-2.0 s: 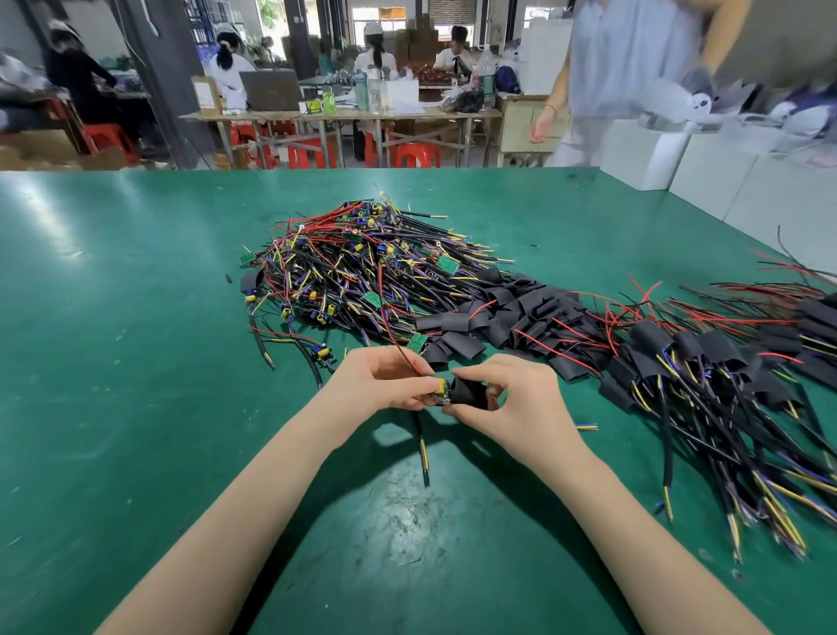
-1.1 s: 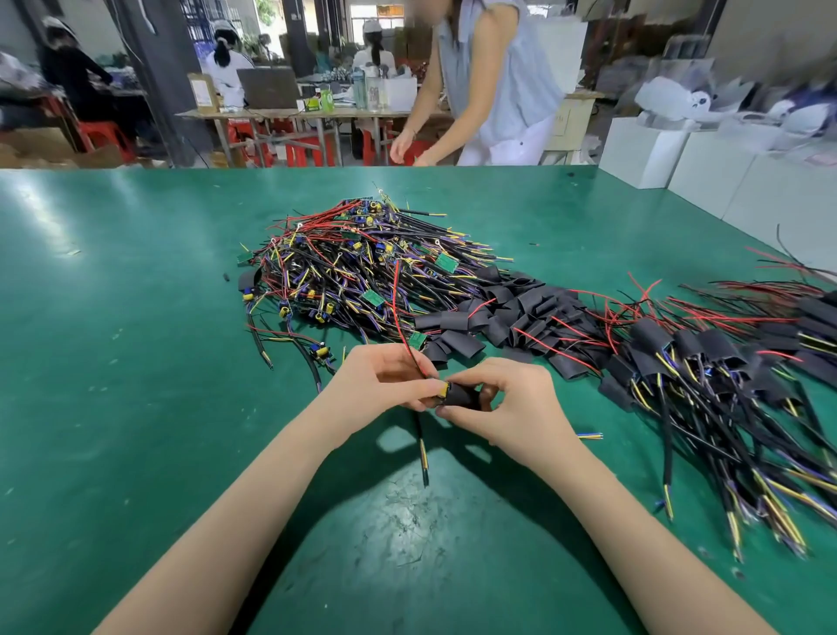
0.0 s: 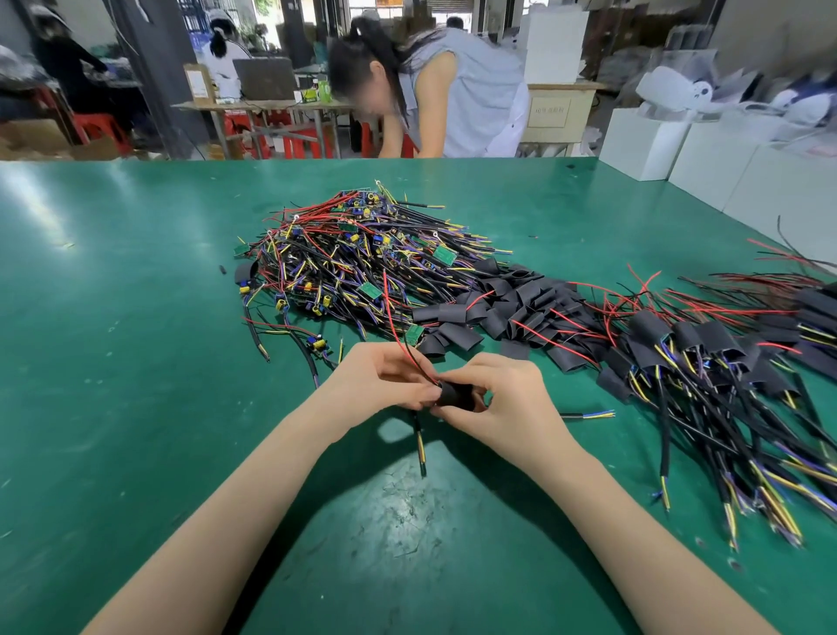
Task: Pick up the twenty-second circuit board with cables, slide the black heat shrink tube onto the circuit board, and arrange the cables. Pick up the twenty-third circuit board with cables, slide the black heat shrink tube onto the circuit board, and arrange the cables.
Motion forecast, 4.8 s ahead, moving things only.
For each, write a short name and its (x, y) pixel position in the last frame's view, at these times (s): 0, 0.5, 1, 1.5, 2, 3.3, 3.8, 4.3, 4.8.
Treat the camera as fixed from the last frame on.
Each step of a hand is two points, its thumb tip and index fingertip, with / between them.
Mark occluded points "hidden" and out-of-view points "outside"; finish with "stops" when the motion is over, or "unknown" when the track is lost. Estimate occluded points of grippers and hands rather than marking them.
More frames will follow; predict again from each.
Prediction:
black heat shrink tube: (455, 394) (455, 382) (677, 329) hidden hidden hidden hidden hidden hidden
small circuit board with cables: hidden hidden hidden hidden hidden (295, 198) (351, 306) (378, 314) (370, 303)
black heat shrink tube: hidden hidden (515, 351) (515, 351) (519, 361) (532, 370) (523, 375) (514, 377) (515, 375)
left hand: (435, 395)/(434, 378) (432, 380)/(432, 372) (428, 371)/(430, 375) (427, 369)/(431, 374) (396, 333)/(403, 330) (281, 191)/(302, 201) (336, 298)/(355, 303) (372, 300)/(409, 320) (358, 296)/(388, 299)
right hand: (437, 408)/(431, 380) (442, 386)/(447, 367) (669, 320)/(703, 310) (510, 352)/(507, 328) (518, 366)/(508, 349) (509, 363)/(525, 360) (507, 379)/(508, 372) (506, 383)/(527, 376) (509, 382)/(511, 366)

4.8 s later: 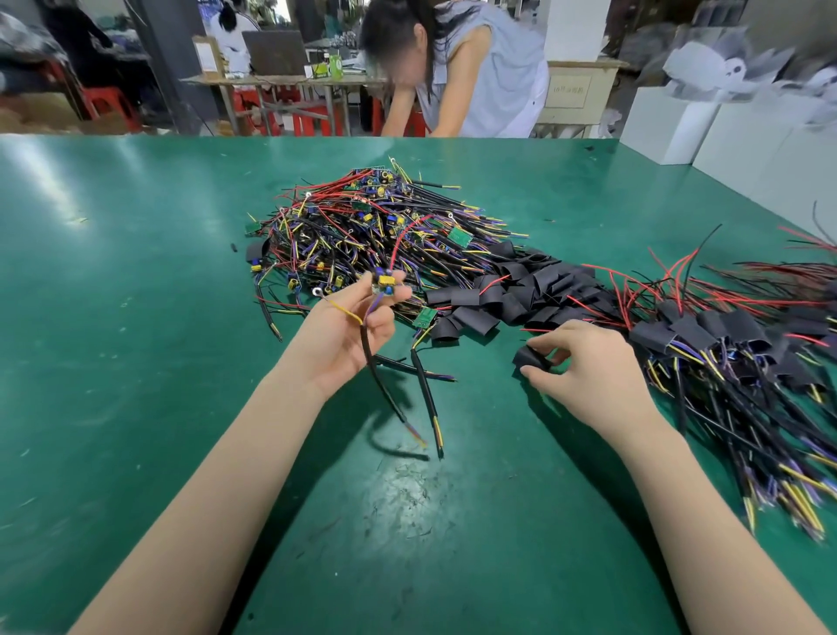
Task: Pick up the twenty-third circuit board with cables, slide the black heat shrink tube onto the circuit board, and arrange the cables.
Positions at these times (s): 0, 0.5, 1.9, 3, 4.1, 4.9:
small circuit board with cables: (385, 283) (312, 277) (409, 294) (450, 343) (443, 352) (442, 359)
black heat shrink tube: (531, 360) (457, 387) (488, 353) (491, 354) (474, 366) (470, 367)
left hand: (373, 275)/(403, 279) (311, 279)/(320, 271) (391, 291)/(406, 287) (431, 357)/(451, 337) (446, 366)/(447, 348) (446, 378)/(449, 349)
right hand: (525, 367)/(527, 351) (459, 403)/(450, 379) (485, 365)/(485, 342) (490, 367)/(488, 342) (474, 380)/(464, 354) (468, 385)/(458, 346)

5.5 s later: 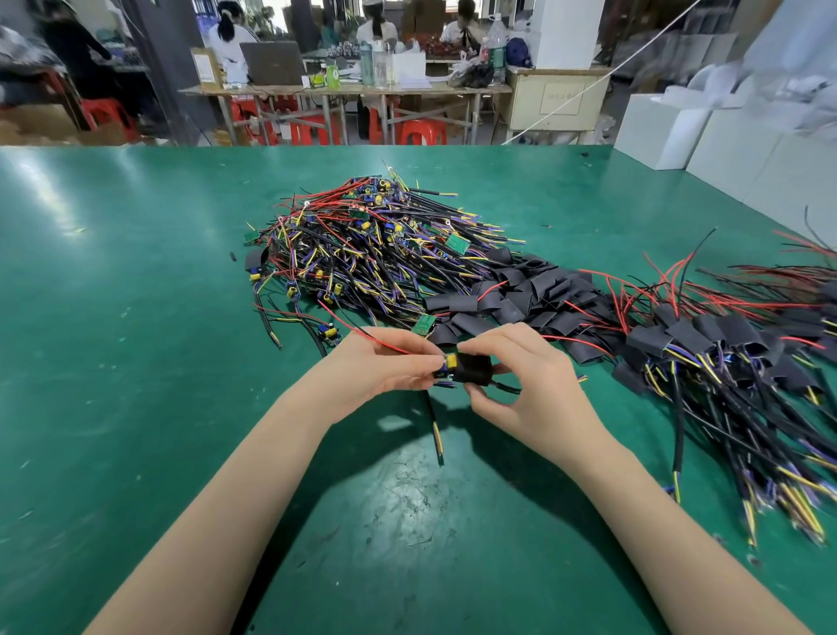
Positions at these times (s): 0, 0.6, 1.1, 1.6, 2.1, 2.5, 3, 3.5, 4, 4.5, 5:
small circuit board with cables: (447, 364) (453, 359) (453, 366) (447, 349) (448, 347) (448, 350) (451, 356) (452, 363) (456, 369) (452, 346) (457, 343)
black heat shrink tube: (472, 368) (473, 366) (470, 369) (460, 353) (461, 351) (461, 355) (464, 360) (464, 368) (469, 375) (465, 350) (469, 347)
left hand: (437, 368)/(443, 360) (444, 376)/(447, 347) (447, 372)/(447, 357) (437, 352)/(440, 336) (439, 348)/(439, 337) (441, 351)/(440, 345) (442, 361)/(442, 349) (443, 363)/(444, 350) (442, 370)/(439, 357) (444, 356)/(441, 341) (453, 349)/(443, 337)
right hand: (473, 383)/(463, 350) (470, 381)/(464, 348) (474, 379)/(463, 350) (462, 380)/(464, 354) (482, 358)/(477, 355) (469, 379)/(467, 339) (475, 379)/(469, 347) (467, 382)/(467, 353) (467, 387)/(463, 372) (459, 378)/(472, 344) (473, 374)/(472, 341)

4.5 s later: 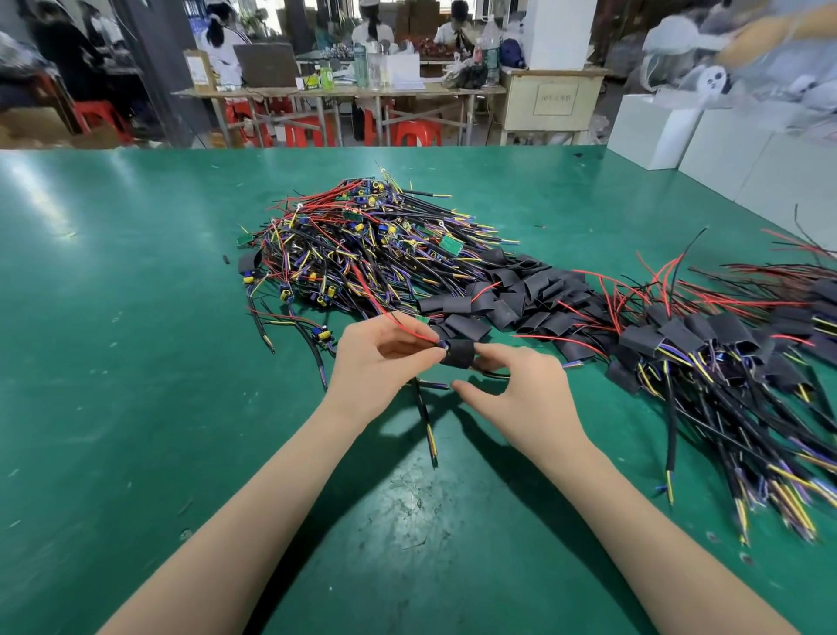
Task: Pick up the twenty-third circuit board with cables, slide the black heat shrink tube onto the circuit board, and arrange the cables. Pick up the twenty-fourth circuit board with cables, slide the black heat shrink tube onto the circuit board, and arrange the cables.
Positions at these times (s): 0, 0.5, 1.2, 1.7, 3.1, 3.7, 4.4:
left hand: (438, 359)/(435, 343) (446, 351)/(437, 340) (449, 330)/(471, 342) (449, 331)/(465, 347) (423, 321)/(449, 319) (372, 306)/(381, 292) (306, 261)/(315, 251)
right hand: (453, 381)/(466, 345) (467, 376)/(466, 343) (457, 358)/(459, 330) (453, 360)/(454, 334) (646, 295)/(669, 266) (461, 370)/(464, 359) (458, 358)/(463, 345)

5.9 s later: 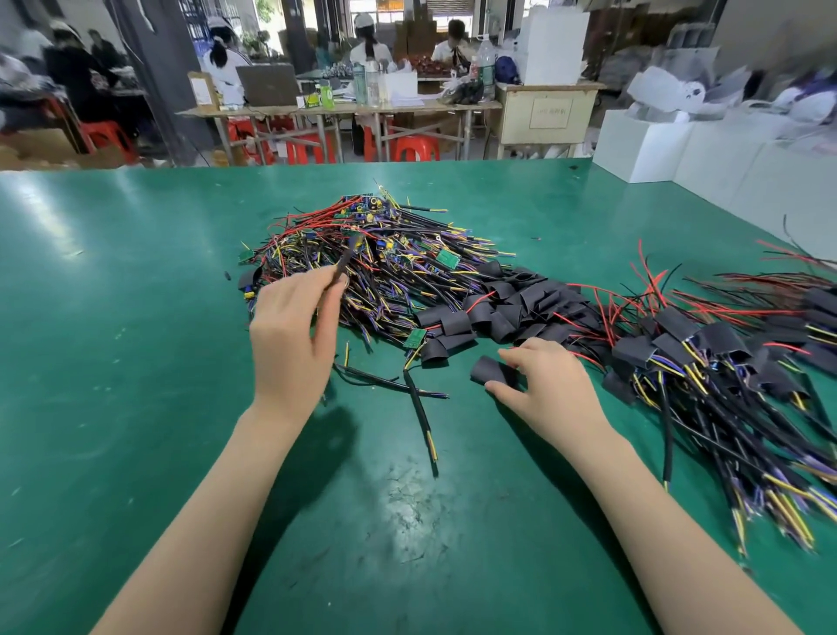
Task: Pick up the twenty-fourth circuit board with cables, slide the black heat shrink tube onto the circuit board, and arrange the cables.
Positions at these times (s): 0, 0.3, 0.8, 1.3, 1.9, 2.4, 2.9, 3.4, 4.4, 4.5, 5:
small circuit board with cables: (311, 314) (344, 363) (354, 370) (387, 386) (388, 396) (423, 382) (419, 378) (418, 369) (416, 387) stops
black heat shrink tube: (493, 373) (504, 370) (499, 367) (468, 387) (487, 384) (464, 385) (457, 389) (455, 382) (455, 393) stops
left hand: (334, 286)/(335, 277) (380, 357)/(395, 348) (390, 364)/(408, 356) (418, 385)/(438, 367) (393, 407)/(384, 390) (420, 380)/(415, 389) (420, 396)/(413, 374) (420, 385)/(412, 370) (419, 408)/(418, 380) stops
right hand: (487, 381)/(504, 370) (499, 382)/(509, 372) (501, 379)/(498, 361) (478, 397)/(475, 384) (493, 399)/(494, 385) (465, 391)/(462, 368) (456, 406)/(454, 373) (455, 396)/(456, 361) (453, 409)/(451, 377) stops

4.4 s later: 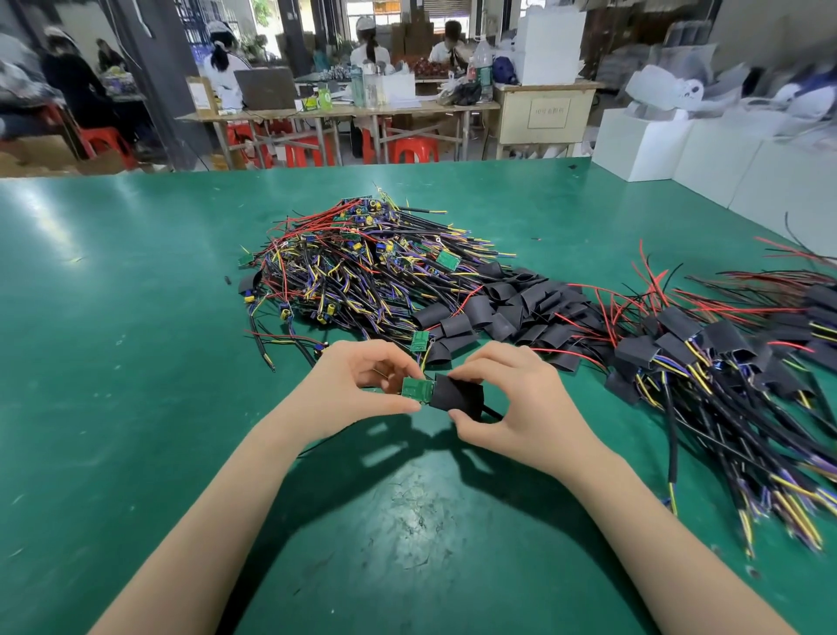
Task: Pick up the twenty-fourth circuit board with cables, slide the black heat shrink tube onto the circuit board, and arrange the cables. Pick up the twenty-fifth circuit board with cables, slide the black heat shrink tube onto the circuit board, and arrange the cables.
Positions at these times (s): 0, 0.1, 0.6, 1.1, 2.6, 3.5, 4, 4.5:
black heat shrink tube: (456, 395) (456, 396) (456, 396) (452, 399) (449, 394) (693, 327) stops
left hand: (421, 411)/(420, 382) (422, 412)/(421, 384) (417, 414)/(419, 387) (420, 412)/(423, 373) (415, 398)/(425, 385) (380, 352)/(394, 347) (378, 357)/(392, 354) (317, 294)/(330, 270)
right hand: (455, 411)/(453, 379) (455, 412)/(453, 378) (456, 409)/(452, 376) (452, 414)/(448, 384) (448, 411)/(453, 387) (684, 331)/(717, 321) (466, 396)/(471, 378) (506, 368)/(513, 355)

